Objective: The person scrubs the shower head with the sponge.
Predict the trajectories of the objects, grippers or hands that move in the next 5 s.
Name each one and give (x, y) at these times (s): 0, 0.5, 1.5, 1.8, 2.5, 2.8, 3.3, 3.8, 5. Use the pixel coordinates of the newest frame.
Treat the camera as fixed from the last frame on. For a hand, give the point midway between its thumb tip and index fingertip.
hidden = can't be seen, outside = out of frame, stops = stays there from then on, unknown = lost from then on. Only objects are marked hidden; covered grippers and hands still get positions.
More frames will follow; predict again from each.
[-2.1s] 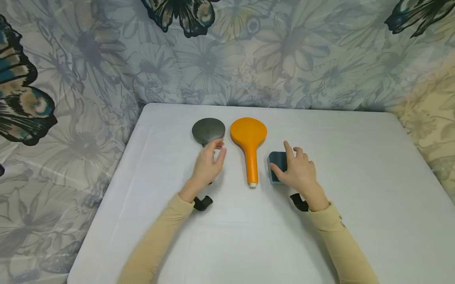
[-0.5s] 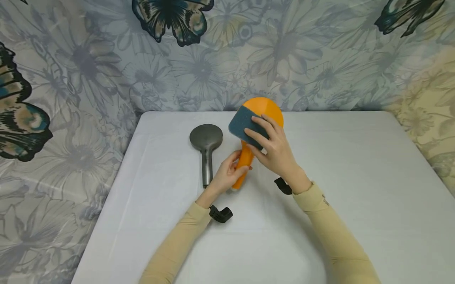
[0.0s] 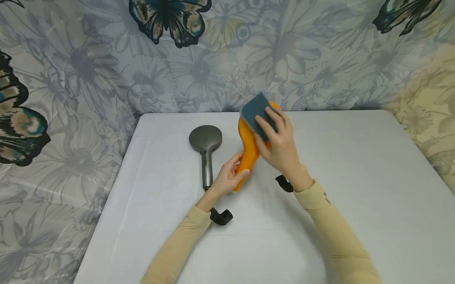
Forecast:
orange shower head: (252, 144) (253, 144) (254, 138) (247, 139) (244, 138) (243, 144) (248, 141) (245, 145) (257, 144)
blue sponge: (259, 116) (258, 113) (278, 103) (259, 125) (272, 117) (252, 134) (282, 106) (256, 133) (289, 106)
left hand: (256, 163) (256, 162) (253, 161) (251, 158) (250, 159) (248, 158) (250, 162) stops
right hand: (263, 125) (265, 124) (283, 112) (266, 136) (275, 131) (262, 146) (292, 112) (265, 145) (304, 106)

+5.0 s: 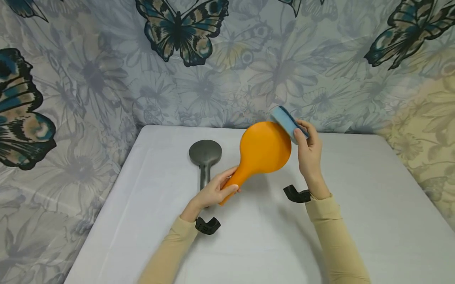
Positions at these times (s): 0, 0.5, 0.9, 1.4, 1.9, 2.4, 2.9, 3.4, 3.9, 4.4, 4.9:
orange shower head: (257, 159) (244, 145) (248, 155) (245, 156) (237, 154) (240, 152) (241, 146) (242, 158) (246, 163) (242, 161) (246, 161)
blue sponge: (289, 125) (281, 142) (282, 128) (279, 130) (252, 142) (243, 153) (283, 125) (268, 131) (261, 137) (251, 147) (265, 129)
left hand: (247, 176) (239, 166) (237, 169) (235, 167) (229, 164) (232, 167) (239, 167) (247, 171) (252, 176) stops
right hand: (303, 125) (293, 144) (293, 131) (287, 135) (254, 153) (247, 165) (286, 130) (268, 143) (266, 144) (259, 154) (269, 134)

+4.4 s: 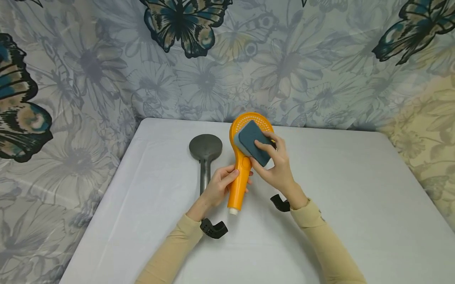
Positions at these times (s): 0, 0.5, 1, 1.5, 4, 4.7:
orange shower head: (244, 157) (248, 158) (243, 154) (245, 156) (233, 143) hidden
blue sponge: (254, 143) (269, 124) (261, 146) (258, 135) (240, 167) (236, 176)
left hand: (251, 171) (252, 173) (249, 169) (250, 171) (240, 163) unknown
right hand: (262, 150) (273, 130) (268, 153) (263, 142) (246, 180) (244, 188)

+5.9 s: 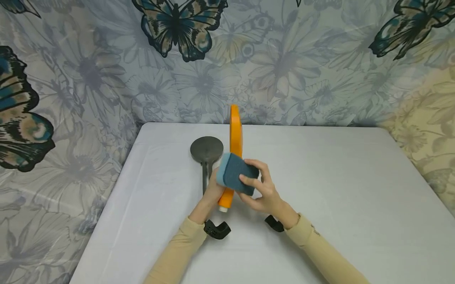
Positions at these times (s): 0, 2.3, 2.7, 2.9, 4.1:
orange shower head: (235, 148) (227, 147) (231, 148) (231, 155) (224, 148)
blue sponge: (237, 174) (228, 185) (235, 171) (241, 146) (229, 181)
left hand: (241, 169) (232, 164) (237, 165) (239, 164) (231, 160)
right hand: (244, 186) (236, 197) (242, 182) (246, 158) (238, 194)

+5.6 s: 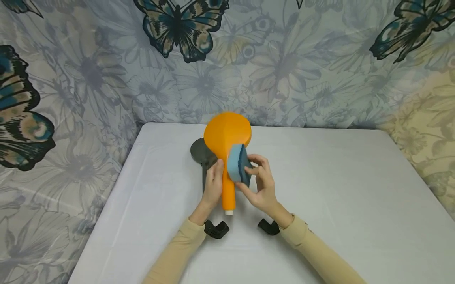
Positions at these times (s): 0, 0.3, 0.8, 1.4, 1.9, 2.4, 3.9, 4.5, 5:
orange shower head: (226, 151) (227, 153) (225, 152) (239, 160) (249, 163) (248, 165) (245, 168) stops
gray shower head: (205, 161) (205, 161) (205, 161) (205, 161) (205, 161) (205, 161) (205, 161) (207, 164) (219, 153)
blue sponge: (240, 165) (244, 151) (232, 195) (242, 194) (267, 191) (276, 183) (274, 184) (274, 185) (261, 163)
left hand: (232, 167) (233, 168) (229, 166) (243, 175) (252, 174) (252, 174) (204, 164) (214, 173) (227, 168)
right hand: (246, 178) (249, 165) (240, 206) (251, 207) (275, 200) (283, 188) (280, 186) (279, 190) (265, 169)

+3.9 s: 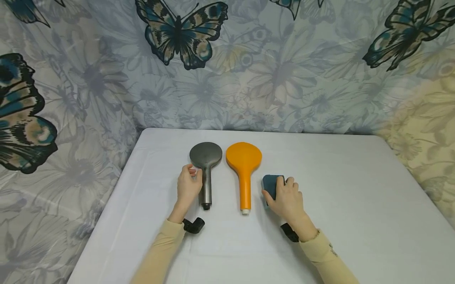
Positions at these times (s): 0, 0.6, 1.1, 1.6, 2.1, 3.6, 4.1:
gray shower head: (206, 167) (206, 168) (218, 157) (240, 169) (236, 164) (233, 162) (238, 162)
blue sponge: (272, 188) (272, 188) (259, 167) (245, 141) (231, 160) (231, 160) (262, 131)
left hand: (203, 168) (213, 177) (225, 172) (245, 186) (242, 182) (239, 179) (242, 182)
right hand: (278, 190) (276, 193) (263, 173) (251, 150) (239, 170) (240, 169) (268, 137)

